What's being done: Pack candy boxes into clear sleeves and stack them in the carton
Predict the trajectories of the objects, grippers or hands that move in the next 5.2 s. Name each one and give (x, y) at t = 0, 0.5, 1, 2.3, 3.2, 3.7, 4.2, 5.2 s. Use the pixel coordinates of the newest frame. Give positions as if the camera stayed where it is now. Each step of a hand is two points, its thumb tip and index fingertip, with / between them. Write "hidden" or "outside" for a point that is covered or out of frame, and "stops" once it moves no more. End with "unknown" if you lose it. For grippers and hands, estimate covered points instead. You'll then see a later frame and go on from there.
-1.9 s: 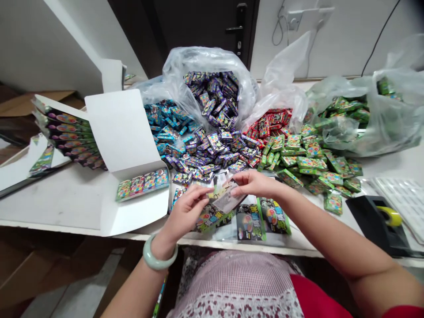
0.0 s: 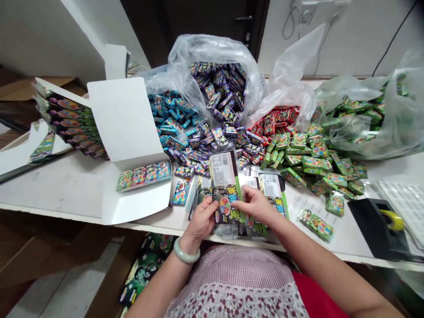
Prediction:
black and green printed sleeve: (225, 185) (229, 211) (238, 224) (242, 238) (255, 222) hidden hidden (250, 226)
left hand: (222, 200)/(224, 196) (218, 187)/(215, 183) (227, 202)/(222, 184) (225, 212)/(230, 208) (234, 193)/(236, 185) unknown
right hand: (232, 203)/(244, 202) (240, 222)/(242, 209) (250, 211)/(245, 183) (251, 212)/(250, 211) (274, 193)/(271, 185) (342, 213)/(339, 212) (352, 209)/(350, 211) (247, 185)/(249, 185)

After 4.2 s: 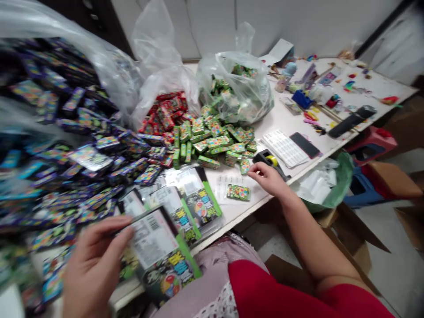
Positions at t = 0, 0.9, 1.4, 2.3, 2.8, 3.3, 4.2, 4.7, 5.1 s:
black and green printed sleeve: hidden (144, 278) (153, 254) (160, 230) (116, 236) (131, 235) (130, 243) (123, 243) (109, 237)
green candy box: hidden hidden hidden (190, 186) (175, 184) (176, 195) (162, 218) hidden hidden
right hand: (247, 175)/(248, 177) (130, 223)/(130, 222) (212, 160)/(213, 156) (187, 174)/(191, 173) (185, 184)/(185, 177) (184, 208)/(169, 185) (177, 220)/(138, 217) (150, 220)/(135, 208) (155, 156)/(160, 153)

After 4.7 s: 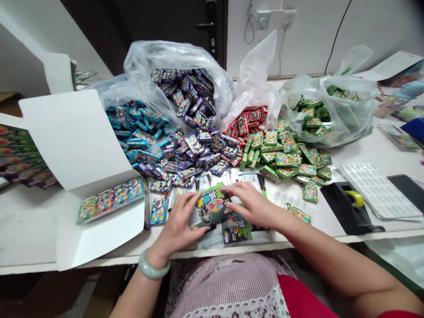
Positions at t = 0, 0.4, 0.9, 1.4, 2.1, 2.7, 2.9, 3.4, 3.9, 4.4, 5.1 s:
black and green printed sleeve: (209, 208) (197, 200) (192, 199) (186, 197) (204, 198) (212, 206) (211, 207) (213, 206) (217, 203) (197, 197) (195, 198)
red candy box: hidden hidden hidden (247, 119) (239, 186) (235, 200) (237, 200) (239, 196) hidden hidden hidden
left hand: (205, 225)/(201, 193) (194, 217)/(185, 190) (191, 212)/(182, 187) (187, 210)/(177, 187) (200, 216)/(195, 188) (204, 225)/(203, 195) (202, 225)/(200, 194) (206, 224)/(205, 193) (209, 222)/(205, 192) (198, 215)/(188, 189) (195, 216)/(185, 190)
right hand: (230, 200)/(222, 187) (233, 152)/(234, 151) (231, 145)/(234, 143) (242, 125)/(243, 114) (240, 195)/(237, 173) (244, 207)/(226, 189) (249, 205)/(228, 189) (247, 204)/(227, 191) (236, 207)/(221, 182) (229, 156)/(231, 151) (226, 159)/(232, 154)

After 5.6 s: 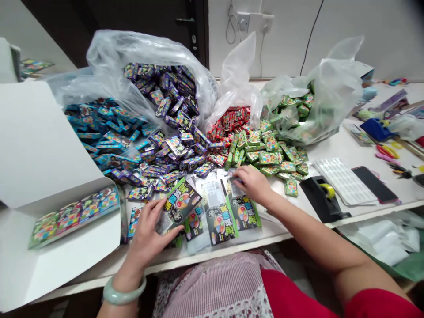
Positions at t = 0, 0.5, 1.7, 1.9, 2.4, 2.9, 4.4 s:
black and green printed sleeve: (179, 205) (194, 210) (199, 216) (198, 213) (153, 225) (132, 239) (198, 217)
purple candy box: (233, 178) (234, 188) (220, 201) hidden hidden hidden hidden
blue candy box: hidden hidden hidden hidden hidden (117, 156) (223, 205)
left hand: (180, 223)/(168, 196) (191, 230)/(186, 200) (194, 236)/(191, 205) (195, 233)/(189, 202) (159, 258)/(145, 219) (130, 275)/(120, 235) (189, 238)/(187, 206)
right hand: (233, 185)/(230, 176) (239, 200)/(229, 179) (225, 221)/(210, 191) (221, 208)/(212, 197) (141, 165)/(139, 166) (116, 158)/(120, 155) (235, 214)/(214, 197)

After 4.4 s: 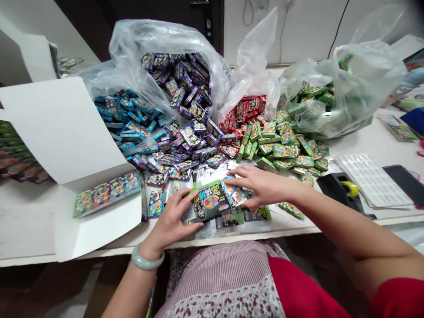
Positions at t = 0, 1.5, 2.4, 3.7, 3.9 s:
black and green printed sleeve: (209, 203) (229, 218) (223, 226) (228, 217) (229, 215)
blue candy box: (234, 193) (225, 186) (220, 200) hidden hidden
left hand: (201, 221)/(199, 192) (218, 212)/(209, 186) (213, 200)/(210, 199) unknown
right hand: (245, 203)/(224, 185) (239, 190)/(243, 182) (224, 199)/(227, 197) (305, 193)/(304, 194) (312, 194)/(314, 197)

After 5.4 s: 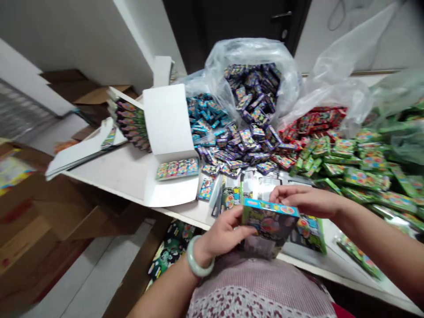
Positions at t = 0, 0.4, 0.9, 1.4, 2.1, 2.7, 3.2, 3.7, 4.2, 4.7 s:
black and green printed sleeve: (267, 227) (179, 169) (176, 164) stops
black and green printed sleeve: (230, 198) (230, 198) (230, 198) (246, 205) (251, 193) (254, 177) (258, 181) (252, 196) (269, 226) (274, 229)
left hand: (253, 230)/(256, 218) (171, 169)/(176, 160) (226, 198)/(222, 182) (247, 216)/(247, 196) (239, 183)/(242, 176) (242, 183)/(244, 176) (252, 186)/(253, 179) (242, 177)/(240, 171) (260, 206)/(254, 182) (258, 192)/(253, 179)
right hand: (278, 203)/(272, 203) (263, 207)/(262, 207) (249, 208)/(242, 206) (251, 191)/(253, 174) (259, 183)/(256, 177) (268, 173)/(261, 166) (264, 178)/(270, 181) (262, 220)/(261, 212) (284, 203)/(284, 184) (284, 193)/(282, 184)

